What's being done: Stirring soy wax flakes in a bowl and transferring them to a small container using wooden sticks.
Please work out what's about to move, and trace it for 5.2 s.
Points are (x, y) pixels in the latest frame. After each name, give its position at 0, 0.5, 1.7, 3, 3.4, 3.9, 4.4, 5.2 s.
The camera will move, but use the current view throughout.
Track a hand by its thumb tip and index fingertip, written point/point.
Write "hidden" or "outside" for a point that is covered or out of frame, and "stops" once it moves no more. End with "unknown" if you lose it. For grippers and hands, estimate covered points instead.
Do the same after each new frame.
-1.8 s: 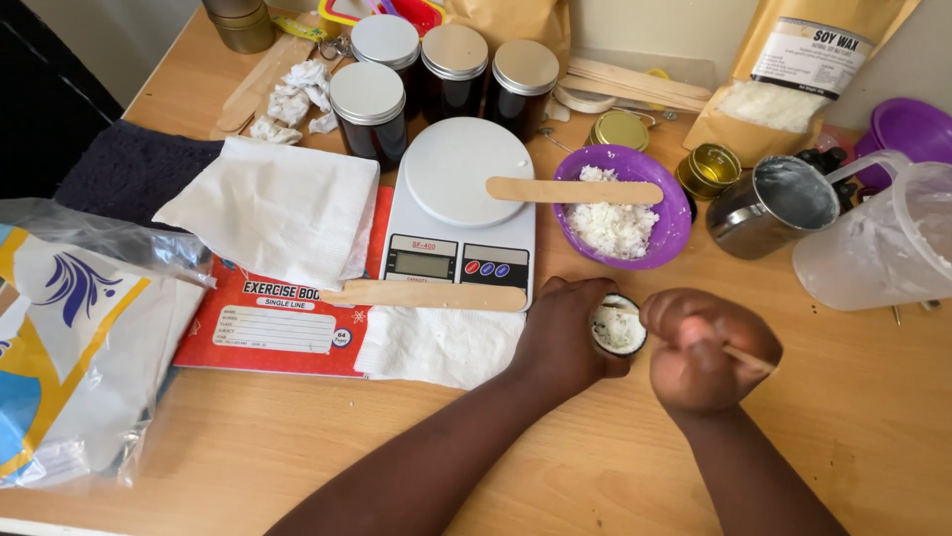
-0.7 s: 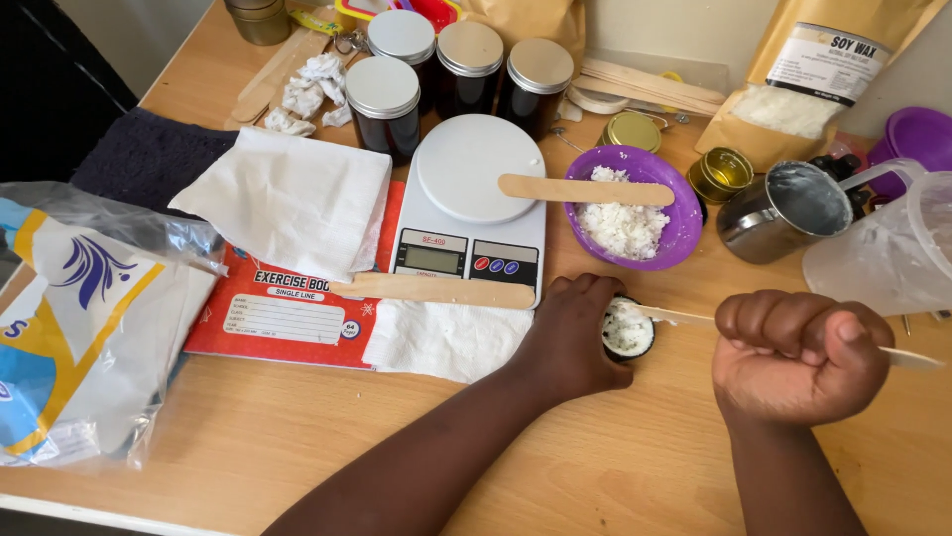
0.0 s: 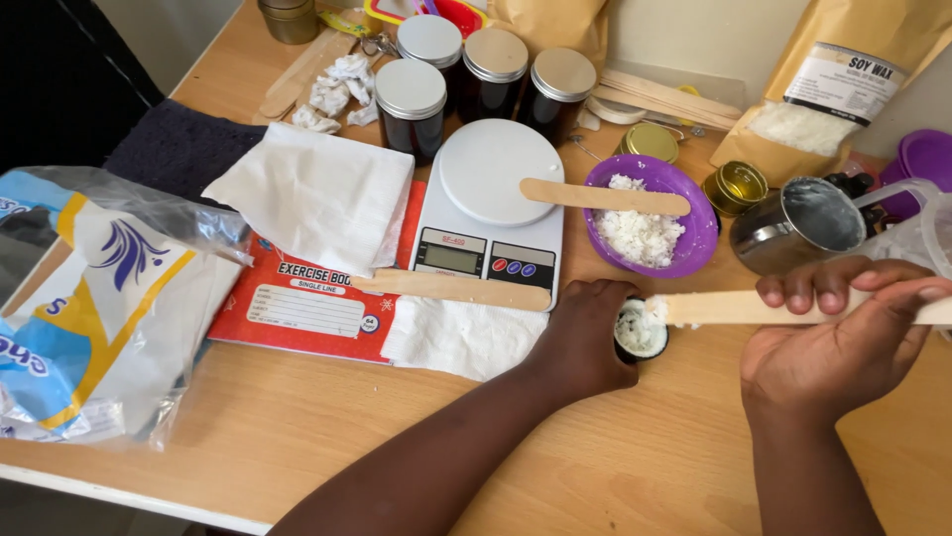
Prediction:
flat wooden stick: (803, 308) (781, 289) (723, 261) (727, 282) (715, 273) (752, 277) (755, 284) (711, 286)
left hand: (631, 370)/(642, 301) (648, 374)/(638, 313) (643, 381)/(647, 318) (639, 374)/(645, 330) (639, 374)/(644, 328) (644, 376)/(642, 279) (637, 374)/(649, 302) (638, 374)/(647, 321)
right hand: (948, 280)/(867, 292) (877, 237)/(812, 242) (779, 197)/(734, 224) (813, 250)/(747, 274) (769, 228)/(735, 277) (756, 213)/(750, 279) (773, 232)/(756, 290) (703, 256)/(724, 300)

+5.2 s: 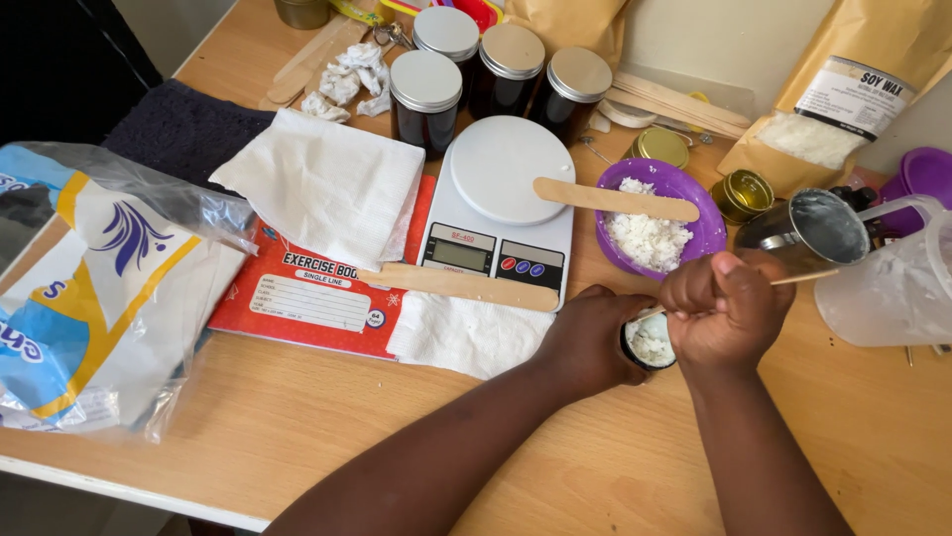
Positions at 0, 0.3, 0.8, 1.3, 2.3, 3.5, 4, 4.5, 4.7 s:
flat wooden stick: (729, 292) (733, 289) (767, 290) (742, 287) (725, 281) (745, 289) (727, 283) (709, 295) (750, 279)
left hand: (645, 377)/(656, 324) (652, 387)/(649, 302) (649, 362)/(647, 314) (643, 375)/(648, 329) (642, 386)/(643, 285) (645, 371)/(652, 316) (641, 372)/(646, 312) (629, 372)/(650, 320) (642, 369)/(652, 292)
right hand: (723, 262)/(741, 306) (712, 256)/(724, 312) (789, 230)/(767, 269) (757, 231)/(740, 294) (711, 229)/(718, 287) (776, 231)/(740, 282) (739, 226)/(715, 282) (665, 290)/(702, 326) (733, 252)/(745, 304)

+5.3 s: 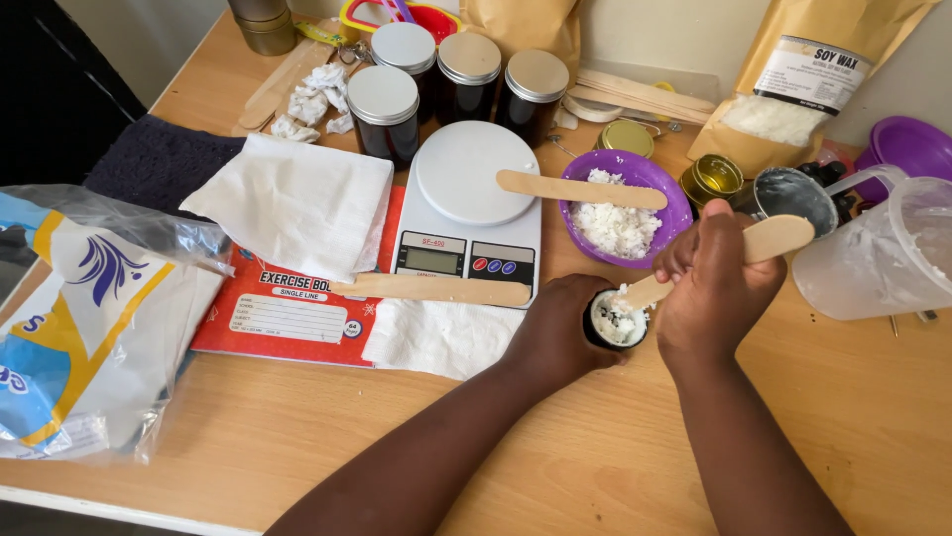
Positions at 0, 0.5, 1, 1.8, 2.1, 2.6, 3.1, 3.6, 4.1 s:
flat wooden stick: (714, 265) (708, 270) (689, 265) (691, 257) (707, 261) (700, 262) (674, 265) (683, 248) (718, 251)
left hand: (624, 363)/(616, 294) (619, 363)/(616, 318) (608, 362)/(617, 299) (610, 368)/(604, 286) (610, 351)/(612, 288) (609, 360)/(611, 326) (599, 356)/(614, 314) (615, 368)/(604, 277) (627, 357)/(614, 288)
right hand: (709, 227)/(712, 276) (704, 223)/(714, 281) (673, 216)/(673, 274) (675, 210)/(681, 264) (702, 210)/(704, 269) (703, 212)/(694, 270) (640, 240)/(664, 286) (661, 203)/(674, 260) (731, 188)/(722, 236)

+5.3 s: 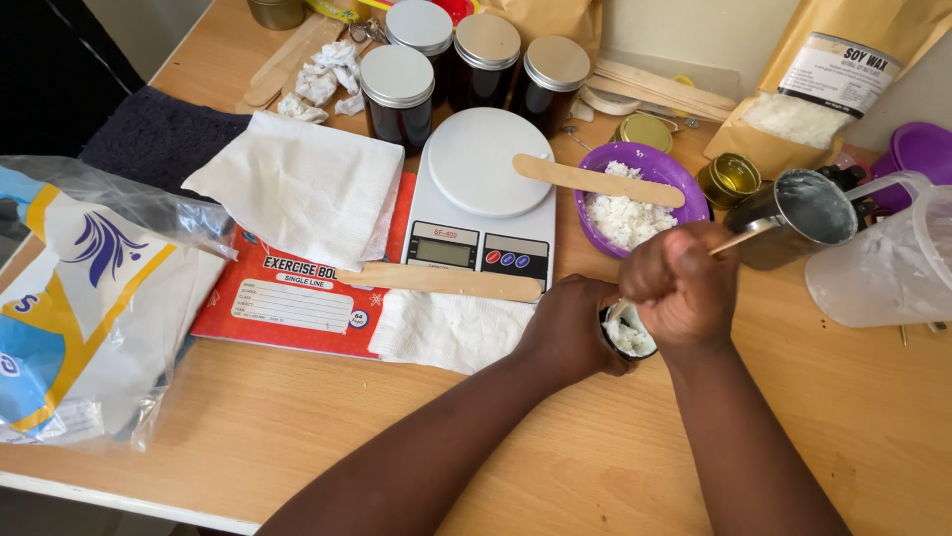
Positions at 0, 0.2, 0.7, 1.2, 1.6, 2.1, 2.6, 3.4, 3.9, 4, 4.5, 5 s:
small black wax container: (629, 331) (634, 331) (647, 323) (684, 176) (676, 167) (671, 165) (687, 172) (683, 170) (676, 166) (676, 168) (681, 186) (665, 153)
flat wooden stick: (696, 261) (696, 263) (772, 299) (889, 194) (808, 205) (816, 212) (842, 191) (826, 195) (863, 194) (853, 192) (836, 193) (840, 201)
left hand: (618, 368)/(631, 314) (628, 366)/(638, 309) (651, 368)/(649, 283) (627, 199)/(712, 121) (630, 179)/(701, 116) (611, 172)/(696, 122) (634, 172)/(713, 142) (639, 171)/(712, 133) (613, 176)/(703, 119) (625, 172)/(707, 128) (658, 182)/(711, 155) (616, 179)/(674, 109)
right hand: (671, 237)/(680, 293) (675, 248)/(696, 292) (754, 264)/(727, 303) (912, 171)/(893, 169) (813, 200)/(818, 184) (823, 207)/(838, 182) (877, 162)/(810, 179) (811, 169)/(796, 182) (879, 164)/(833, 177) (866, 164)/(818, 177) (821, 163)/(792, 177) (839, 176)/(821, 188)

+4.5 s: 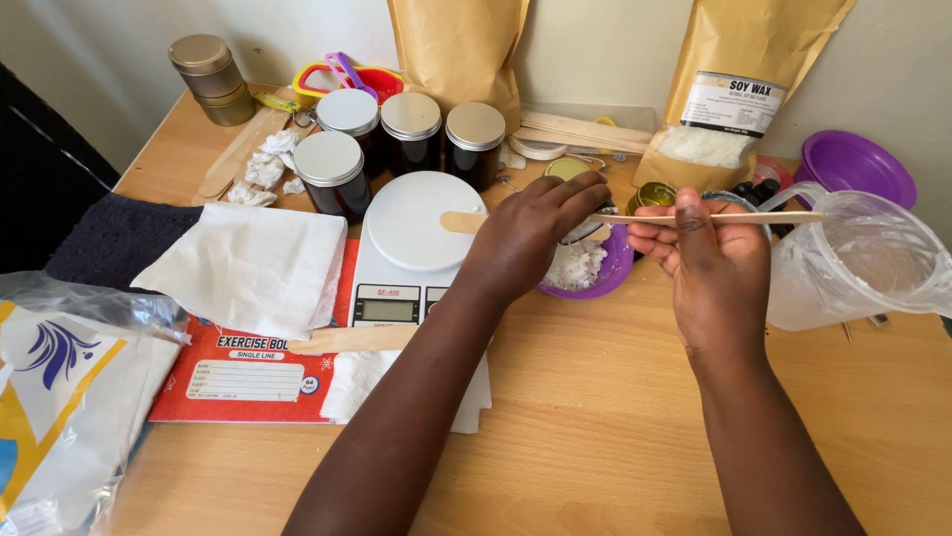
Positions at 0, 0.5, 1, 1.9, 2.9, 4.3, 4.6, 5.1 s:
small black wax container: (586, 223) (566, 197) (570, 197) (574, 196) (563, 192) (591, 365) (579, 377) (579, 377)
flat wooden stick: (705, 219) (701, 228) (670, 234) (651, 238) (638, 258) (669, 288) stops
flat wooden stick: (524, 226) (524, 226) (524, 226) (524, 226) (524, 226) (524, 226) (524, 226) (544, 227)
left hand: (566, 223)/(606, 194) (530, 224)/(564, 159) (544, 225)/(574, 160) (545, 198)/(584, 157) (536, 188)/(566, 157) (590, 405)/(585, 337) (575, 421)/(555, 321) (474, 240)/(510, 213)
right hand: (685, 195)/(669, 208) (694, 207)/(685, 218) (652, 223)/(657, 227) (672, 220)/(638, 223) (647, 247)/(618, 238) (708, 292)/(676, 265) (693, 290)/(679, 263) (671, 299)/(673, 274)

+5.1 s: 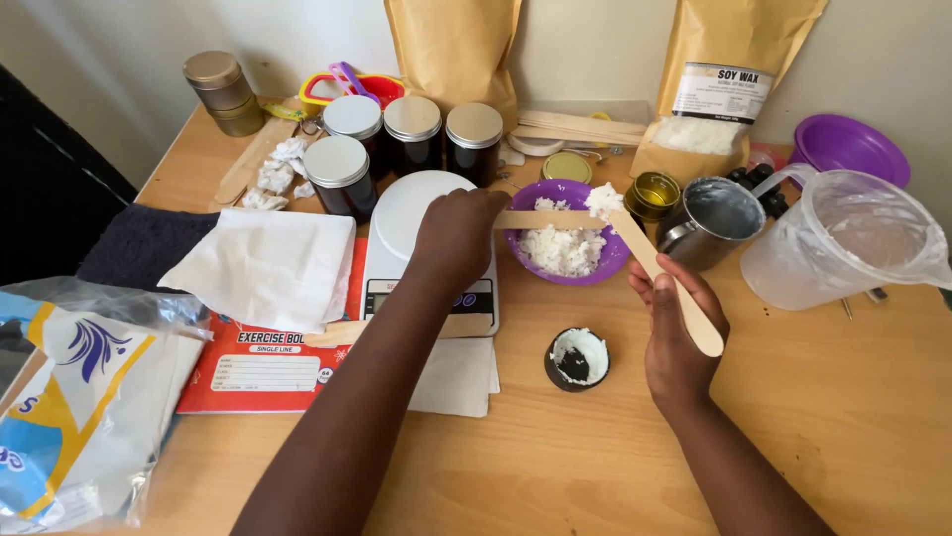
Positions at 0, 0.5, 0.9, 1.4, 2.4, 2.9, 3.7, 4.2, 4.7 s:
flat wooden stick: (662, 274) (647, 270) (627, 274) (626, 284) (632, 284) (657, 289) (666, 260) (640, 257) (655, 272)
flat wooden stick: (538, 219) (527, 235) (527, 251) (517, 250) (542, 231) (532, 228) (538, 232) (545, 242) (526, 231)
left hand: (472, 233)/(505, 206) (485, 264)/(501, 243) (504, 262)/(514, 250) (491, 259)/(491, 251) (518, 239)/(519, 223) (512, 236)/(510, 226) (519, 237)/(527, 222) (530, 241)/(538, 229) (511, 238)/(512, 224)
right hand: (660, 280)/(662, 257) (643, 288)/(642, 270) (621, 288)/(615, 282) (616, 292)/(609, 288) (628, 290)/(618, 295) (655, 298)/(646, 300) (694, 277)/(703, 236) (651, 265)/(652, 260) (663, 276)/(669, 275)

